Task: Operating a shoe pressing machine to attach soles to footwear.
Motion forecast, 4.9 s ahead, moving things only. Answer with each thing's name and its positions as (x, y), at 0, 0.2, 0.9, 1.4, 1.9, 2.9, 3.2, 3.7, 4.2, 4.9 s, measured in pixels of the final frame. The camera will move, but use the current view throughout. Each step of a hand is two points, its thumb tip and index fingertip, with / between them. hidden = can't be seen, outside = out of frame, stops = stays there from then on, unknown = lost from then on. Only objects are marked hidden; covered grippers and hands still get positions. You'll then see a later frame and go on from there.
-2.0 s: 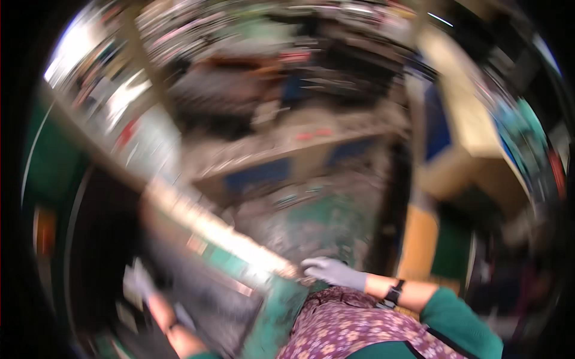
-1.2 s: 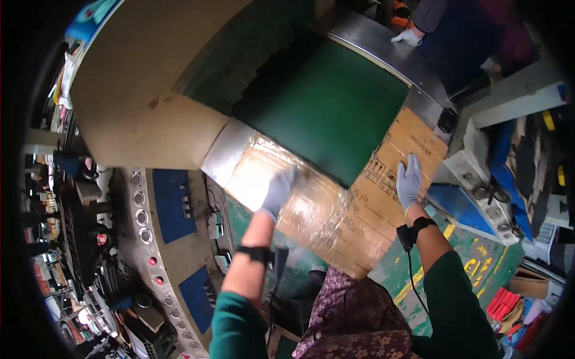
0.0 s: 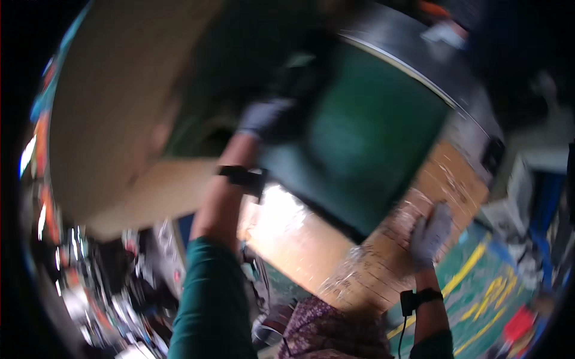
black shoe on a green last: (296, 85) (353, 205) (205, 344) (142, 316) (154, 310) (161, 309) (158, 309) hidden hidden hidden
left hand: (287, 101)/(294, 102) (355, 220)/(337, 190) (219, 351)/(203, 338) outside outside outside outside outside outside outside
right hand: (423, 218)/(439, 203) (453, 220)/(470, 208) (212, 342)/(210, 326) (139, 317)/(136, 311) (150, 312)/(148, 306) (162, 305)/(157, 299) (160, 305)/(152, 300) (182, 290)/(192, 292) (206, 280)/(217, 281) (223, 273)/(230, 273)

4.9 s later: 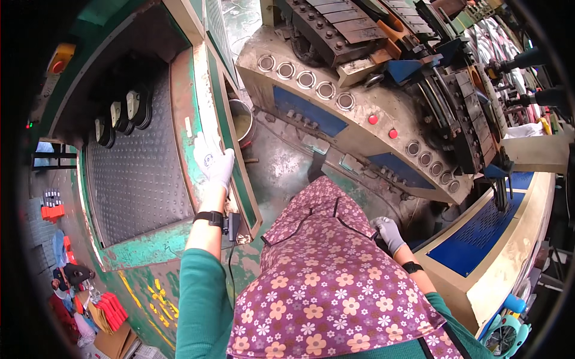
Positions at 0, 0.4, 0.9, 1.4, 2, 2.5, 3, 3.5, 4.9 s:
black shoe on a green last: (484, 104) (484, 104) (484, 104) (471, 97) (484, 94) (432, 114) (127, 188) hidden hidden
left hand: (228, 151)/(207, 129) (227, 157)/(208, 133) (216, 150)/(203, 136) (278, 218)/(272, 210) (293, 213)/(290, 203) (446, 188)/(412, 108) (117, 185)/(120, 169) (119, 165)/(113, 159) (391, 277)/(403, 273)
right hand: (376, 223)/(371, 225) (386, 204)/(379, 206) (499, 141)/(499, 137) (474, 113)/(474, 106) (490, 116)/(499, 106) (430, 146)/(430, 122) (157, 242)/(148, 208) (275, 252)/(283, 238) (428, 302)/(422, 309)

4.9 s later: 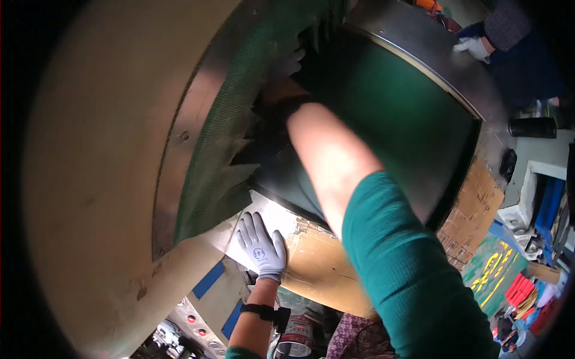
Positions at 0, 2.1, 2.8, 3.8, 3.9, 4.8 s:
black shoe on a green last: hidden (90, 304) (105, 293) (102, 289) stops
left hand: (276, 233)/(254, 214) (144, 342)/(142, 331) (305, 346)/(311, 340) outside outside outside
right hand: (266, 49)/(291, 40) (85, 296)/(80, 285) (98, 287)/(94, 278) (81, 274)/(77, 273) (77, 287)/(80, 286) (219, 324)/(225, 323)

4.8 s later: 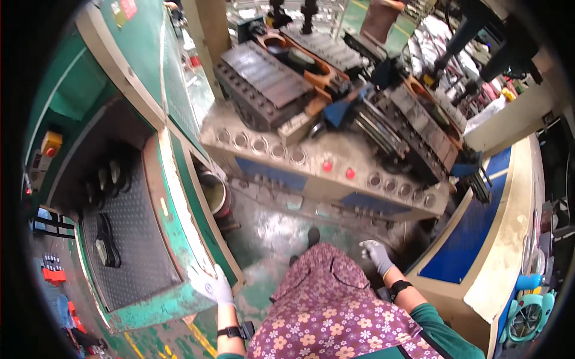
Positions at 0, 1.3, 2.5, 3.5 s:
black shoe on a green last: (296, 58) (288, 55) (143, 225) hidden
left hand: (214, 268)/(191, 265) (205, 245)/(175, 238) (138, 228)/(139, 221) (298, 310)/(310, 303)
right hand: (362, 242)/(358, 244) (299, 67)/(306, 55) (153, 258)/(144, 229) (321, 323)/(320, 320)

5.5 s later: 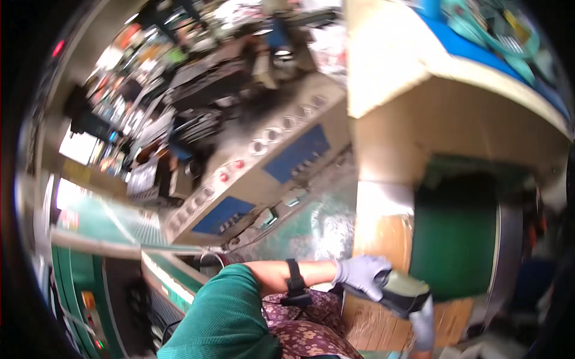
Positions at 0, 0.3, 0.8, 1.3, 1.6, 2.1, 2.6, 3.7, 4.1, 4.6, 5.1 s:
black shoe on a green last: (388, 289) (268, 282) (123, 194) (126, 160) (128, 162) (132, 164) (136, 165) hidden hidden hidden (126, 159)
left hand: (377, 298)/(383, 273) (280, 291)/(288, 264) (154, 281)/(148, 278) (185, 293)/(170, 295) (182, 295)/(168, 295) (181, 294)/(165, 293) (180, 295)/(166, 294) (176, 283)/(164, 287) (178, 283)/(165, 288) (179, 287)/(165, 288) (179, 289)/(164, 289)
right hand: (420, 288)/(412, 280) (303, 294)/(309, 265) (156, 191)/(159, 173) (135, 153)/(137, 149) (134, 157)/(137, 152) (140, 163)/(139, 159) (150, 165)/(152, 158) (272, 223)/(280, 223) (291, 231)/(296, 229) (274, 223)/(284, 222) (349, 245)/(353, 240)

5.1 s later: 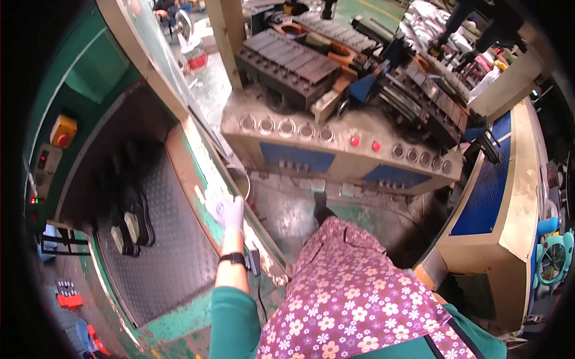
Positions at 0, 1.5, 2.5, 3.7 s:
left hand: (234, 199)/(214, 182) (282, 211)/(275, 201) (441, 130)/(429, 97) (167, 177)/(155, 170)
right hand: (391, 278)/(392, 275) (439, 96)/(442, 88) (453, 111)/(447, 88) (331, 266)/(330, 259)

